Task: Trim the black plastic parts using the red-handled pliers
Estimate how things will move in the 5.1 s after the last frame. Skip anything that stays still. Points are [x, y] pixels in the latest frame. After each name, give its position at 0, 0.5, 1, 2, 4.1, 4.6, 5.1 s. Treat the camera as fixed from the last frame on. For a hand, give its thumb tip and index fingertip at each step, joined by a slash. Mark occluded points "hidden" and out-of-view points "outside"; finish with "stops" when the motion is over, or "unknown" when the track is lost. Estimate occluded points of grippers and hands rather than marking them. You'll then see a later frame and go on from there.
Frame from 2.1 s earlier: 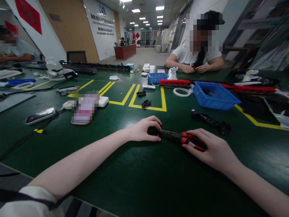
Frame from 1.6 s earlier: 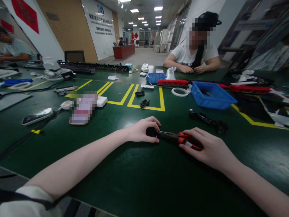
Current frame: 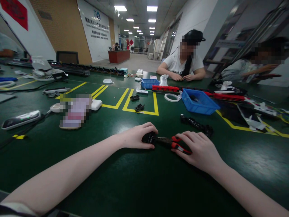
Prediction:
red-handled pliers: [174, 143] [175, 142] [175, 143] [175, 142] [183, 137] stops
black plastic part: [149, 138] [149, 138] [149, 138] [150, 136] [157, 137] stops
left hand: [154, 149]/[160, 134] [155, 150]/[162, 131] [155, 150]/[162, 132] [154, 145]/[161, 129] [152, 139]/[157, 137] stops

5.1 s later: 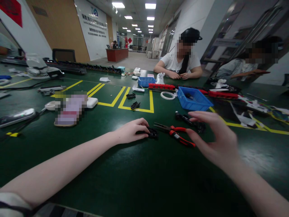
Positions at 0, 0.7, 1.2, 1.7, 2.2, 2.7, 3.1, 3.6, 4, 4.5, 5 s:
red-handled pliers: [174, 131] [172, 132] [172, 139] [170, 139] [171, 138] [170, 138] [170, 138] [169, 138] stops
left hand: [147, 136]/[150, 135] [147, 134]/[150, 133] [146, 134]/[149, 133] [146, 136]/[149, 134] [146, 136]/[149, 134] [146, 135]/[149, 134] [146, 135]/[149, 134] [145, 135]/[149, 134] [146, 135]/[149, 133] [146, 135]/[149, 133] [149, 139]/[152, 126]
right hand: [187, 132]/[187, 118] [173, 137]/[175, 130] [175, 144]/[174, 132] [173, 144]/[172, 133] [174, 144]/[172, 133] [172, 144]/[172, 133] [172, 144]/[171, 133] [172, 145]/[171, 133] [171, 146]/[173, 135] [171, 146]/[173, 137] [170, 147]/[170, 139]

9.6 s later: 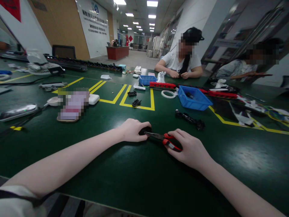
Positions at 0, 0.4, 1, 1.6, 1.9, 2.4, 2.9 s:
left hand: [148, 135]/[151, 128] [149, 135]/[149, 125] [147, 137]/[151, 128] [148, 137]/[150, 127] [147, 139]/[151, 125] [151, 142]/[146, 127] [152, 142]/[142, 129]

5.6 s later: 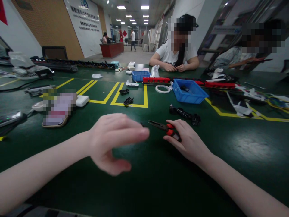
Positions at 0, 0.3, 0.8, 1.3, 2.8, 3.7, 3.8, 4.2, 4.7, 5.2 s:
red-handled pliers: [169, 129] [170, 130] [172, 129] [172, 127] [160, 123] [159, 123] [159, 123] stops
black plastic part: [143, 126] [137, 132] [142, 132] [146, 132] [141, 130] [141, 130] stops
right hand: [164, 135]/[165, 123] [165, 137]/[169, 129] [169, 133]/[168, 125] [170, 129]/[170, 126] [158, 122]/[160, 123] [158, 122]/[158, 120] [158, 122]/[159, 121] [160, 120]/[160, 123] [157, 124]/[160, 124] [158, 123]/[162, 126]

